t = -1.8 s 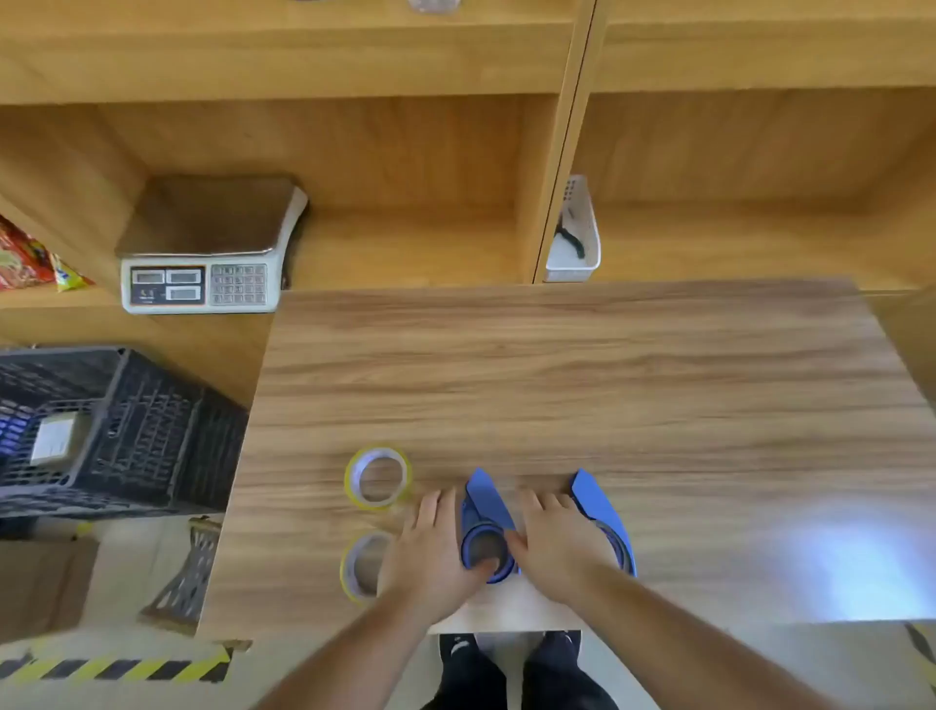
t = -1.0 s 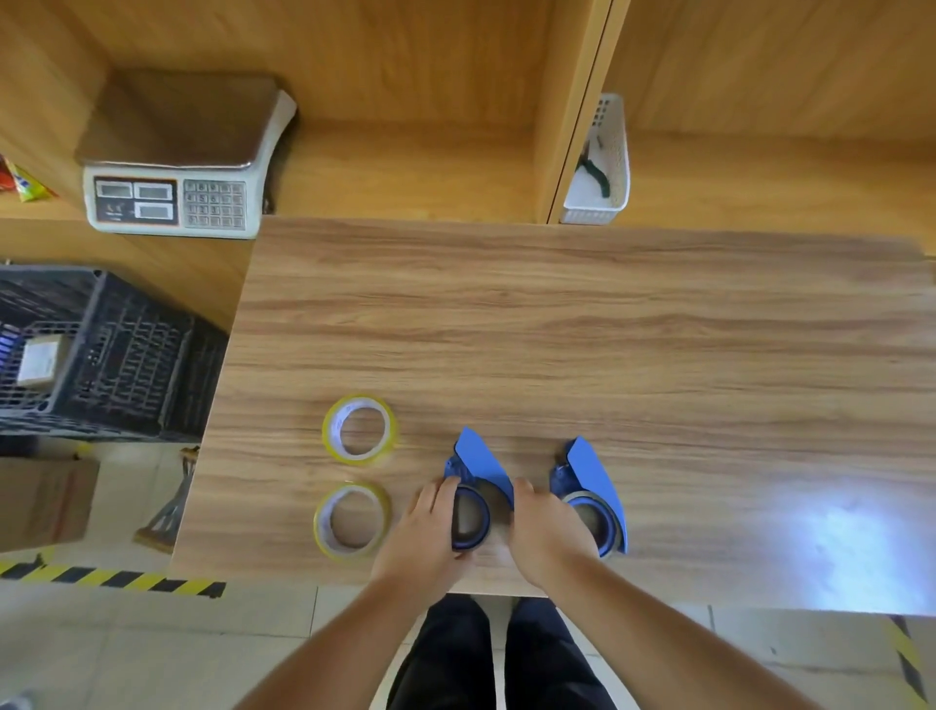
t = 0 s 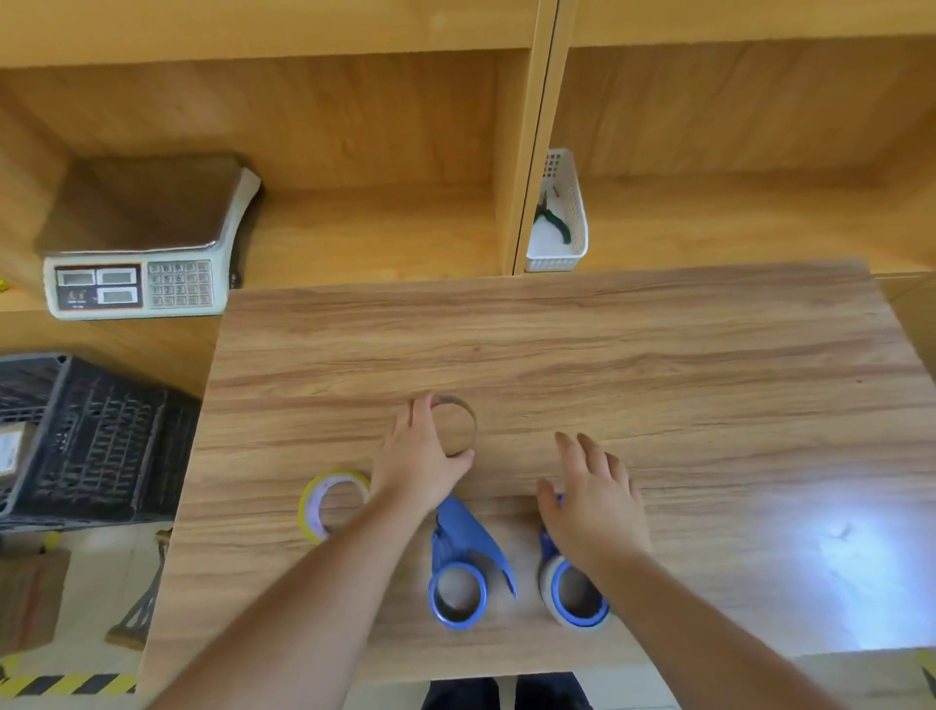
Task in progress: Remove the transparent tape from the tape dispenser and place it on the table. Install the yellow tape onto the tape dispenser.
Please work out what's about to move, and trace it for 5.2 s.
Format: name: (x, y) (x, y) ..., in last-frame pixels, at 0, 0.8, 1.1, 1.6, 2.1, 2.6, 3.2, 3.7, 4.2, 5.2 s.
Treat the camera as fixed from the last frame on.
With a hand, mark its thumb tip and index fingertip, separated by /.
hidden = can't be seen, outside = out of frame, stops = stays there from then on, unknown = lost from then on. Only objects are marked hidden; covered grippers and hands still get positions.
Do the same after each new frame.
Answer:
blue tape dispenser: (570, 564) (570, 564) (570, 564) (587, 561) (598, 568) stops
transparent tape roll with white core: (576, 591) (576, 591) (576, 591) (586, 592) (597, 603) (608, 558) (575, 415) stops
left hand: (473, 450)/(433, 396) (478, 443)/(437, 377) (595, 585)/(553, 497) (607, 618)/(563, 537) (605, 633)/(578, 545) (635, 600)/(597, 501) (598, 445)/(562, 378) (592, 444)/(560, 379) (413, 517)/(354, 465) (370, 532)/(309, 475)
right hand: (545, 481)/(562, 434) (563, 494)/(582, 447) (601, 554)/(611, 515) (623, 584)/(611, 562) (649, 578)/(636, 562) (673, 539)/(666, 506) (671, 449)/(689, 411) (650, 481)/(665, 435) (511, 524)/(520, 468) (456, 558)/(467, 500)

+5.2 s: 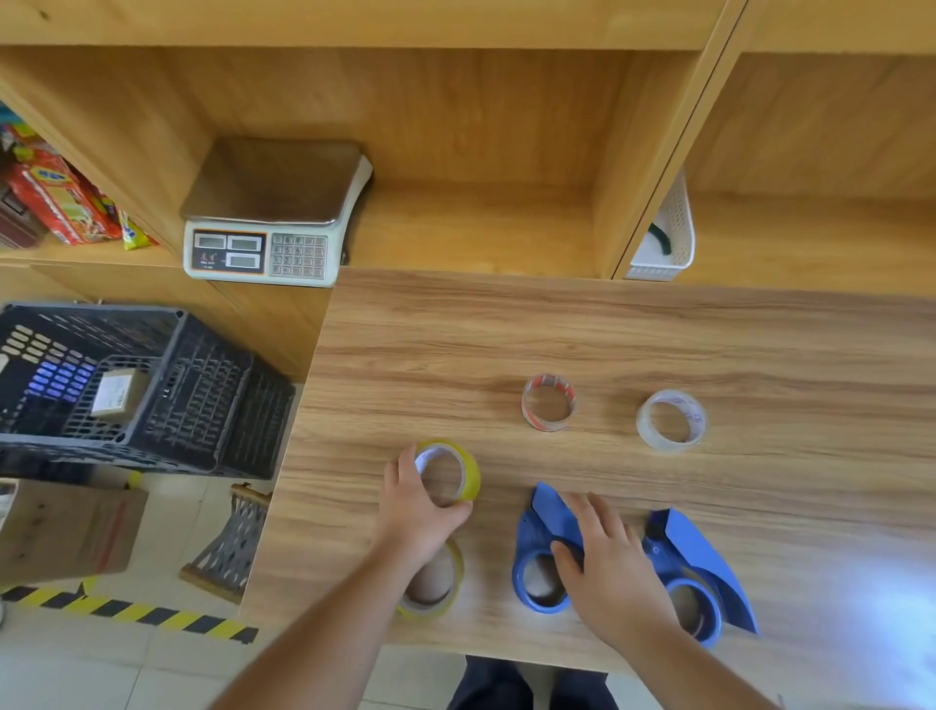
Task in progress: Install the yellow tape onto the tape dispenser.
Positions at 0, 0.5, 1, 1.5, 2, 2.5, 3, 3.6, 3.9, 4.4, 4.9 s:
blue tape dispenser: (692, 575) (692, 575) (692, 575) (692, 575) (692, 575) (692, 575) (692, 575) (682, 574) (685, 572) (681, 570) (672, 567)
yellow tape roll: (445, 474) (513, 566) (550, 586) stops
yellow tape roll: (427, 575) (427, 575) (427, 575) (427, 575) (425, 569) (426, 570) (538, 548) (693, 614) (691, 612) (677, 605) (678, 601)
left hand: (470, 504)/(413, 442) (540, 610)/(488, 514) (581, 627)/(526, 540) (583, 618)/(523, 532) (477, 601)/(395, 537) (455, 607)/(398, 533) (582, 603)/(515, 510) (754, 661)/(683, 557) (752, 668)/(684, 567) (740, 648)/(662, 566) (734, 633)/(655, 556)
right hand: (558, 540)/(570, 487) (588, 561)/(589, 509) (601, 571)/(597, 522) (606, 568)/(605, 522) (516, 564)/(522, 507) (466, 577)/(477, 514) (613, 558)/(628, 504) (757, 588)/(747, 564) (757, 593)/(739, 583) (766, 597)/(739, 578) (749, 594)/(733, 568)

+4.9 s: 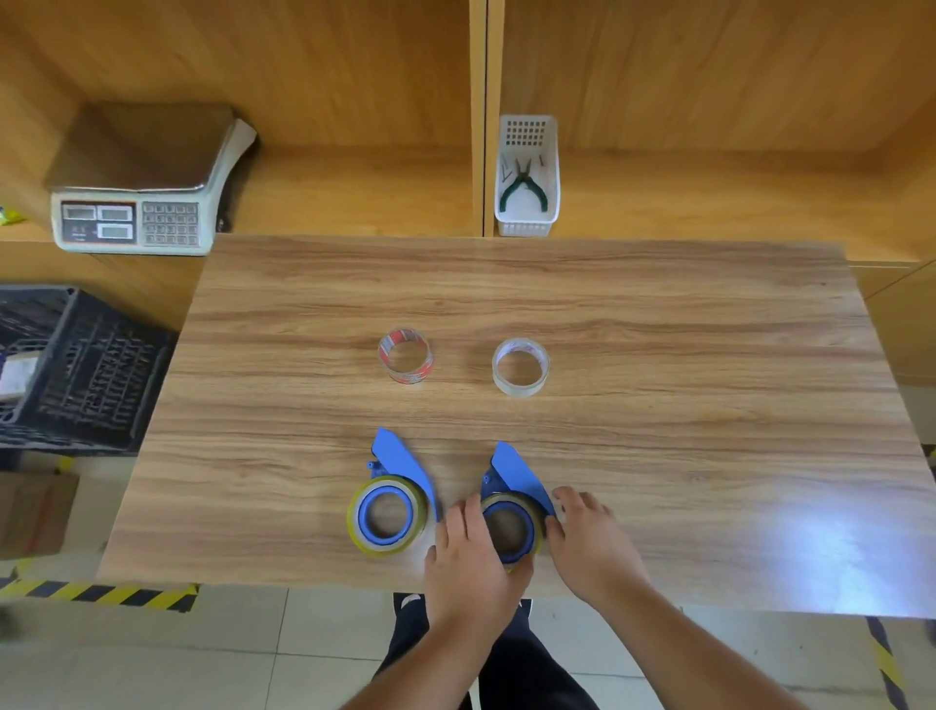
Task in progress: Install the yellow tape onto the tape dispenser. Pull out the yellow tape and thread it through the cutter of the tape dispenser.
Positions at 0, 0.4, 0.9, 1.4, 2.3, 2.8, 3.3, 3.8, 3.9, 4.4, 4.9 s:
blue tape dispenser: (396, 487) (396, 487) (394, 486) (398, 488) (401, 466) (461, 401) (498, 396) (488, 465) (492, 473) (480, 508) (428, 600)
yellow tape roll: (386, 514) (386, 514) (387, 515) (392, 517) (379, 502) (422, 453) (450, 474) (475, 580) (477, 586) (468, 632) outside
left hand: (531, 546)/(476, 486) (386, 522)/(333, 477) (370, 510)/(322, 471) (375, 508)/(363, 490) (360, 498)/(354, 469) (381, 461)/(370, 424) (383, 517)/(363, 419) (405, 556)/(420, 518) (395, 539)/(420, 528) (370, 565)/(392, 574) (388, 626)/(398, 614)
right hand: (554, 513)/(553, 494) (455, 486)/(471, 443) (401, 497)/(429, 458) (402, 501)/(427, 470) (392, 500)/(400, 458) (446, 452)/(446, 408) (472, 472)/(476, 436) (488, 567)/(440, 524) (486, 573)/(440, 533) (469, 614)/(418, 568) (454, 655)/(397, 653)

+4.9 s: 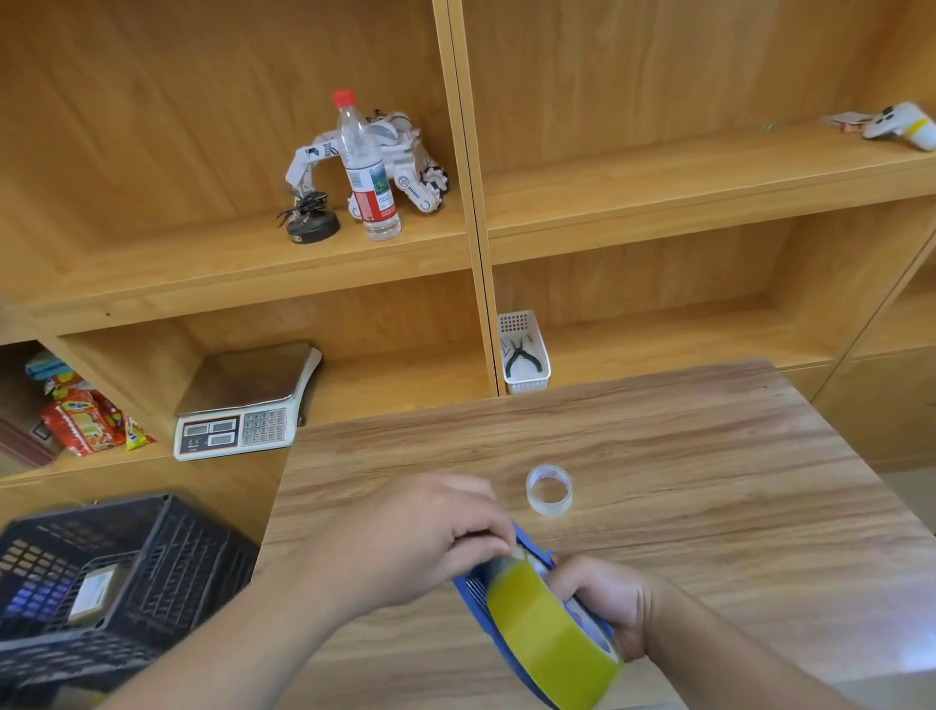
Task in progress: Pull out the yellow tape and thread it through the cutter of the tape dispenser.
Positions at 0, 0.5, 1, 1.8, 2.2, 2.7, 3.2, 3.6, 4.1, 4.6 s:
blue tape dispenser: (521, 599) (525, 590) (526, 578) (500, 598) (474, 598) (449, 576) (447, 599) (450, 616) stops
yellow tape roll: (553, 634) (564, 633) (556, 644) (544, 654) (519, 653) (467, 641) (447, 642) (448, 659) stops
left hand: (510, 540)/(511, 548) (503, 492)/(514, 498) (460, 471)/(457, 484) (456, 530)/(458, 531) (455, 528)/(468, 535) (397, 527)/(395, 534) (418, 624)/(415, 616) (422, 642)/(420, 631) (434, 635)/(425, 635) (429, 634)/(418, 619)
right hand: (544, 620)/(510, 617) (548, 612)/(506, 594) (557, 635)/(518, 622) (547, 667)/(499, 654) (518, 660)/(484, 647) (464, 636)/(449, 629) (452, 642)/(453, 627) (447, 642)/(456, 612) (457, 631)/(472, 600) (460, 637)/(472, 598)

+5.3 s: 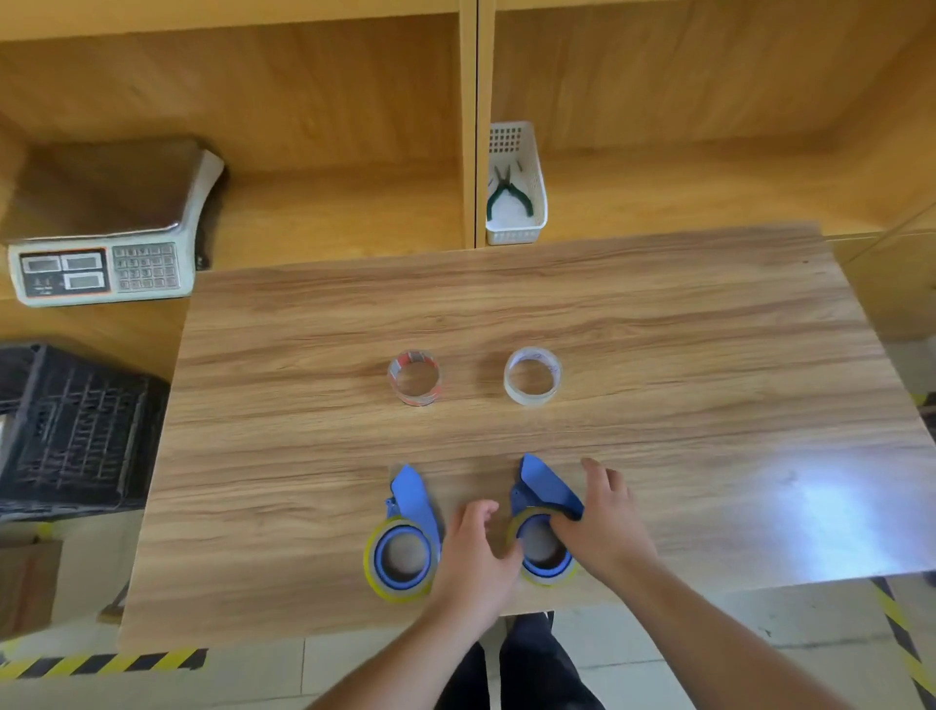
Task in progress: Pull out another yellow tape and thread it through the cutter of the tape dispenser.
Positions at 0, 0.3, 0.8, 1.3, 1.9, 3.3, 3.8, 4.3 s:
blue tape dispenser: (544, 514) (545, 513) (557, 508) (583, 458) (616, 477) (665, 591) (635, 578) (615, 614)
yellow tape roll: (543, 545) (542, 542) (553, 540) (577, 497) (628, 545) (682, 640) (665, 655) (657, 681)
left hand: (517, 533)/(495, 499) (539, 538)/(510, 517) (535, 538)/(515, 507) (555, 484)/(542, 477) (628, 556)/(617, 491) (666, 498)/(663, 515) (593, 425)/(584, 445) (555, 524)/(590, 536)
right hand: (554, 515)/(585, 460) (550, 536)/(568, 482) (573, 536)/(572, 493) (604, 496)/(584, 465) (640, 552)/(578, 520) (651, 649)/(610, 625) (670, 672)/(610, 640) (673, 703)/(610, 662)

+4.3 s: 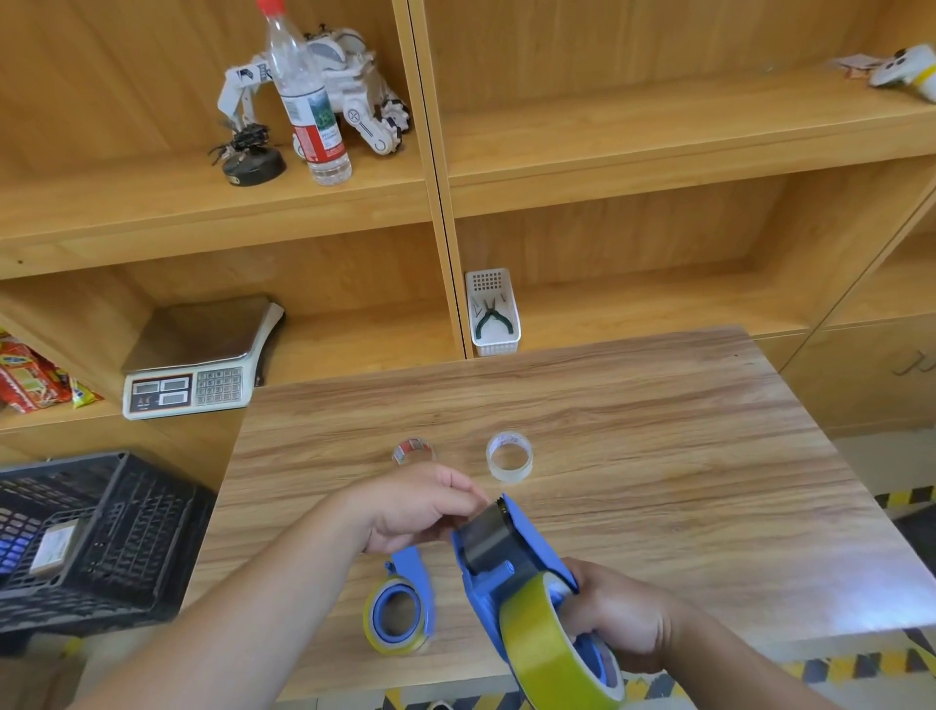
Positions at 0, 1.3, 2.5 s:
yellow tape roll: (560, 647) (519, 599) (507, 611)
left hand: (479, 520)/(495, 521) (497, 566)/(492, 565) (480, 583)/(478, 579)
right hand: (558, 644)/(523, 627) (532, 601)/(523, 578) (524, 605)/(529, 573)

